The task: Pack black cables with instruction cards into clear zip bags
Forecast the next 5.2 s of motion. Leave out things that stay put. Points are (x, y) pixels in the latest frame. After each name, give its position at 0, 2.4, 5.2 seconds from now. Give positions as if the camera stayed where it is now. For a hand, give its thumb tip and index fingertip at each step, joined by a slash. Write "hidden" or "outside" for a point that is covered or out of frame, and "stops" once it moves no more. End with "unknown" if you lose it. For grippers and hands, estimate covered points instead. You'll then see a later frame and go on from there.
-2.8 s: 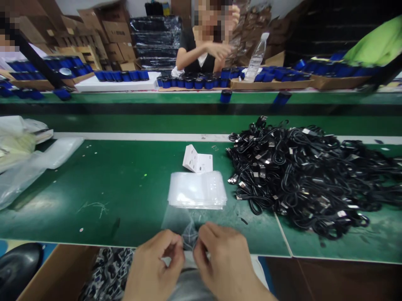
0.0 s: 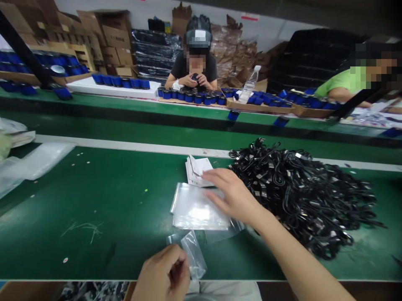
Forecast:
left hand: (182, 260)/(182, 276) (184, 255)/(181, 273) (184, 252)/(179, 269)
right hand: (204, 197)/(198, 183) (196, 157)/(210, 153) (195, 166)/(204, 170)

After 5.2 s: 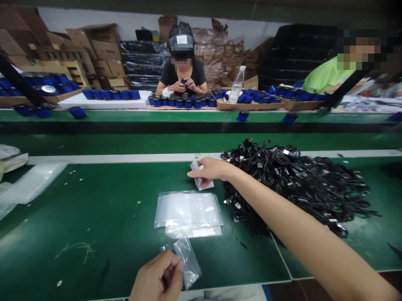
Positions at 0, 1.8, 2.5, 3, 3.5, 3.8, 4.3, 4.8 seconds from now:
clear zip bag: (183, 262) (167, 248) (182, 247) (194, 263) (184, 260) (184, 261) (183, 263) (185, 264)
white instruction card: (199, 171) outside outside (204, 271) (182, 257) stops
coiled black cable: hidden hidden hidden hidden hidden (258, 212) (219, 269) (203, 279)
left hand: (177, 262)/(174, 281) (163, 256)/(165, 268) (191, 276)/(195, 284) (198, 296)/(206, 299) (196, 279)/(201, 292) (196, 273)/(201, 283) (197, 273)/(202, 279) (195, 290)/(205, 299)
right hand: (185, 173)/(194, 176) outside outside (219, 298)/outside (244, 237)/(227, 220) (253, 212)/(247, 207) (220, 263)/(227, 268) (218, 291)/(206, 291)

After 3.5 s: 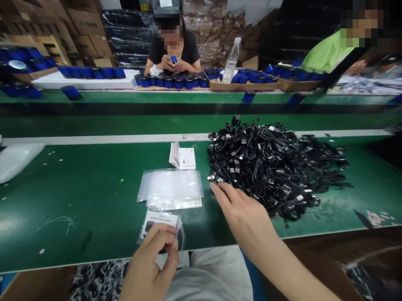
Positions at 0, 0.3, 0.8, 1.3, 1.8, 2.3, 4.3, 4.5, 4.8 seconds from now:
clear zip bag: (162, 228) (163, 229) (161, 230) (162, 231) (172, 255) (176, 251) hidden hidden hidden
white instruction card: (160, 226) (161, 226) (158, 229) (158, 227) (169, 257) (175, 254) hidden hidden hidden
coiled black cable: hidden (235, 184) (194, 234) (178, 242) (170, 255) (174, 253) hidden hidden hidden
clear zip bag: hidden hidden hidden hidden hidden (175, 193) (165, 194) (148, 227) (165, 232)
left hand: (173, 243)/(177, 253) (173, 238)/(177, 246) (173, 237)/(178, 243) (170, 251)/(178, 257) (183, 265)/(177, 236) (168, 232)/(173, 234) unknown
right hand: (221, 207)/(206, 193) (230, 184)/(226, 181) (195, 229)/(202, 233) (190, 251)/(179, 251) (187, 251)/(191, 259) (196, 236)/(196, 253) (169, 207)/(163, 205) (149, 270)/(143, 252) (190, 226)/(183, 220)

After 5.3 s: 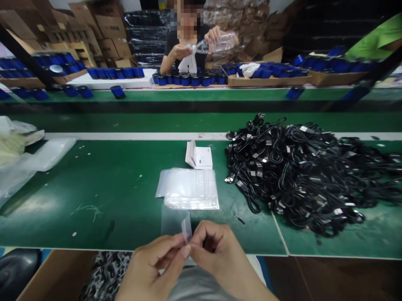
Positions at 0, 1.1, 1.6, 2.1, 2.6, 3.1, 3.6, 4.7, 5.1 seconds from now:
clear zip bag: (176, 227) (175, 227) (167, 241) (166, 238) (168, 231) (162, 221) (162, 216) (178, 236) (176, 229)
white instruction card: hidden hidden hidden hidden (195, 152) (193, 258) (198, 251) (177, 232) (171, 226)
left hand: (187, 249)/(191, 240) (186, 245)/(189, 250) (185, 248)/(187, 260) (177, 242)/(176, 259) (174, 234)/(173, 251) (168, 223)/(170, 240) (163, 225)/(165, 240) (184, 260)/(193, 267) (184, 245)/(188, 256)
right hand: (187, 246)/(196, 254) (187, 249)/(189, 256) (197, 249)/(189, 258) (197, 236)/(193, 248) (190, 138)/(192, 143) (191, 222)/(196, 243) (194, 262)/(188, 265) (202, 245)/(203, 251) (233, 200)/(235, 193)

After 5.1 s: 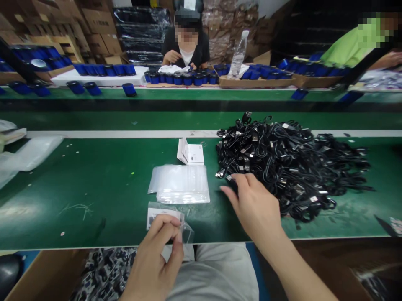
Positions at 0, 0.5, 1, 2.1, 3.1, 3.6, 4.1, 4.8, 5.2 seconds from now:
clear zip bag: (168, 222) (166, 221) (169, 223) (185, 244) (169, 265) hidden hidden hidden hidden
white instruction card: (163, 220) (163, 219) (167, 221) (185, 249) (170, 269) hidden hidden hidden hidden
coiled black cable: (234, 186) (200, 224) (178, 230) (183, 248) (162, 268) hidden hidden hidden hidden
clear zip bag: hidden hidden hidden hidden (180, 188) (178, 187) (157, 214) (173, 223) (172, 218)
left hand: (176, 236)/(180, 246) (176, 226)/(181, 235) (172, 239)/(180, 245) (173, 224)/(176, 237) (169, 235)/(173, 247) unknown
right hand: (223, 193)/(224, 186) (206, 221)/(210, 214) (192, 241)/(181, 242) (203, 227)/(204, 241) (179, 235)/(179, 247) (187, 196)/(180, 189) (178, 236)/(170, 227) (189, 219)/(186, 229) (184, 226)/(183, 234)

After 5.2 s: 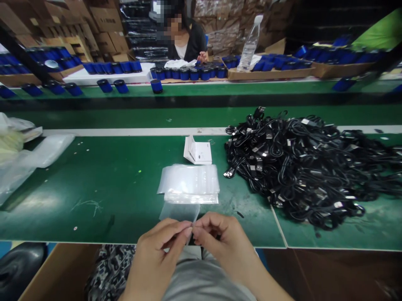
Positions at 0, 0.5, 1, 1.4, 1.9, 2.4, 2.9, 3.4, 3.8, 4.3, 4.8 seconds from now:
clear zip bag: (179, 219) (179, 221) (175, 222) (167, 228) (171, 224) (169, 221) (163, 205) (169, 202) (170, 212) (177, 229) (174, 221)
white instruction card: hidden hidden hidden hidden (196, 149) (201, 149) (180, 258) (193, 236) (201, 241) (176, 226) (173, 217)
left hand: (188, 232)/(195, 227) (188, 235)/(196, 235) (186, 233)/(191, 242) (186, 234)/(188, 249) (177, 233)/(176, 246) (176, 224)/(176, 238) (167, 213)/(167, 225) (176, 226)/(179, 233) (185, 238)/(189, 244) (186, 253)/(195, 259) (183, 230)/(187, 240)
right hand: (191, 229)/(190, 236) (189, 228)/(186, 241) (197, 236)/(189, 234) (197, 235)/(188, 242) (191, 139)/(198, 144) (207, 140)/(206, 150) (183, 251)/(185, 224) (206, 249)/(194, 248) (205, 248)/(205, 263) (197, 230)/(197, 230) (239, 169)/(231, 170)

